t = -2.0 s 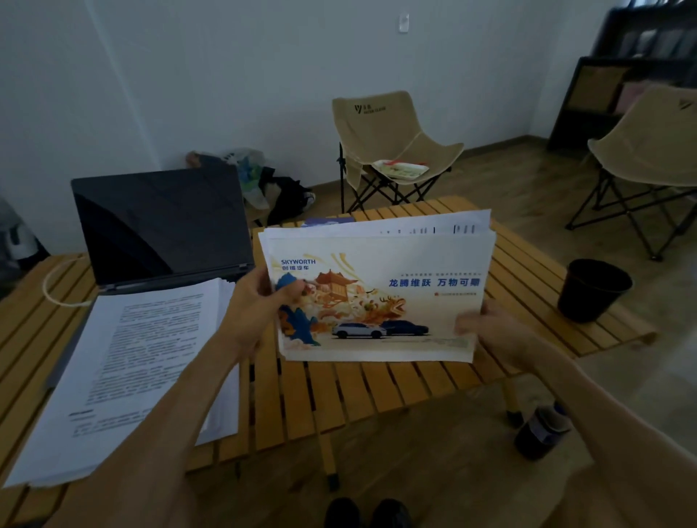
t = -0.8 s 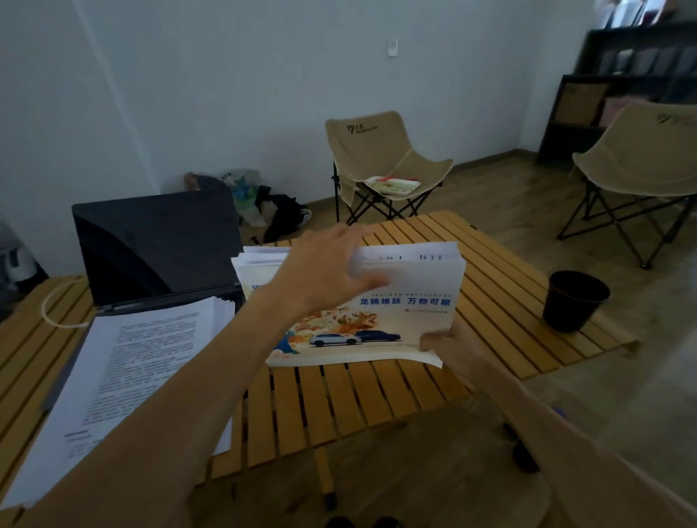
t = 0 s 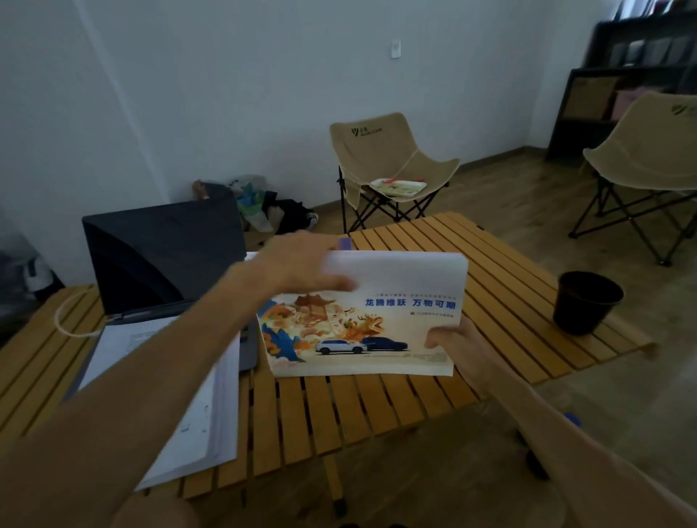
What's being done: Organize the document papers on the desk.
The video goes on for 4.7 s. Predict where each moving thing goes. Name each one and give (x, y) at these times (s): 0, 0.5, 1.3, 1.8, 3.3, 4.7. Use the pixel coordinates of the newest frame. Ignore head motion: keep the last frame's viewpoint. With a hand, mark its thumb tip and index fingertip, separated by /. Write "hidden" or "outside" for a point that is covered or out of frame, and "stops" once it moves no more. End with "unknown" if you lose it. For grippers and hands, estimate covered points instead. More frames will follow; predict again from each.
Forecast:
paper stack with colorful car advertisement cover: (359, 315) (363, 308) (130, 358) (153, 385) (350, 328) (372, 324)
left hand: (359, 287)/(338, 262) (289, 311)/(295, 302) (116, 270)/(126, 264) (162, 316)/(159, 294) (286, 332)/(278, 332) (307, 319)/(297, 311)
right hand: (423, 346)/(414, 323) (430, 343)/(422, 325) (170, 415)/(173, 394) (217, 429)/(218, 430) (401, 287)/(400, 270) (441, 364)/(433, 337)

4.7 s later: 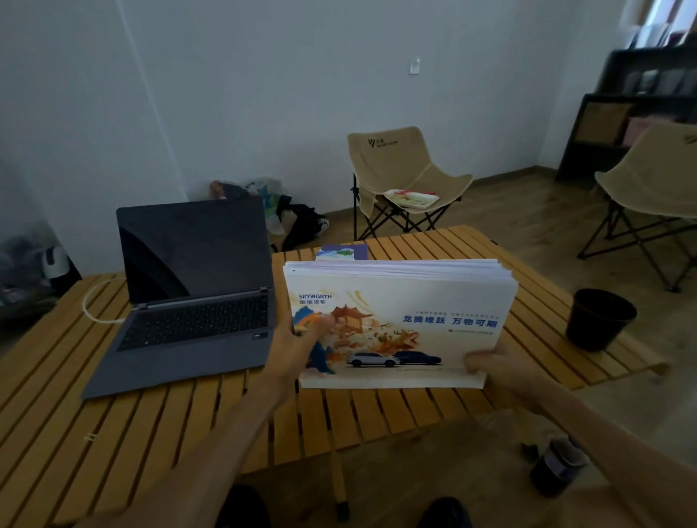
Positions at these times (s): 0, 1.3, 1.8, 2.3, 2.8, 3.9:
paper stack with colorful car advertisement cover: (396, 326) (396, 330) (416, 273) (457, 237) (462, 249) (475, 258)
purple booklet with light blue leaflet: (343, 254) (343, 254) (343, 254) (343, 254) (343, 254) (342, 268)
left hand: (334, 317)/(322, 309) (313, 314)/(323, 302) (351, 242)/(341, 253) (432, 249)/(434, 246) (447, 256)/(432, 251) (326, 288)/(322, 288)
right hand: (459, 369)/(452, 343) (424, 289)/(420, 270) (449, 250)/(446, 245) (485, 235)/(482, 244) (496, 252)/(503, 252) (346, 287)/(359, 286)

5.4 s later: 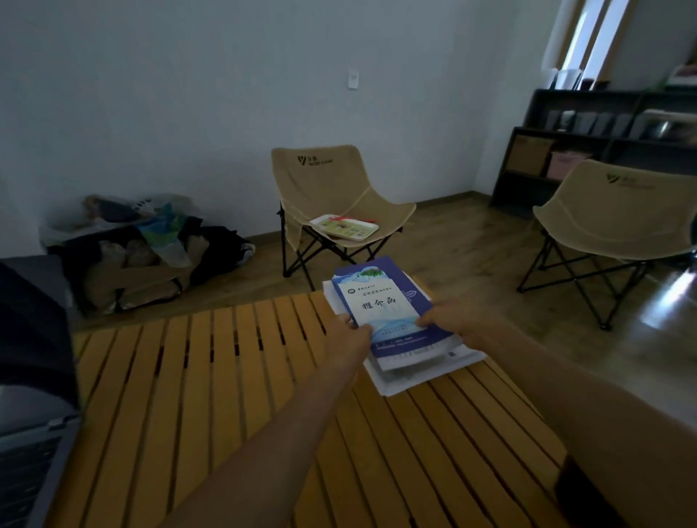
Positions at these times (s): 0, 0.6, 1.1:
purple booklet with light blue leaflet: (390, 311) (384, 321) (403, 339)
left hand: (369, 328)/(360, 319) (373, 340)/(355, 331) outside/(542, 445)
right hand: (415, 327)/(420, 320) (426, 332)/(437, 309) (639, 449)/(620, 448)

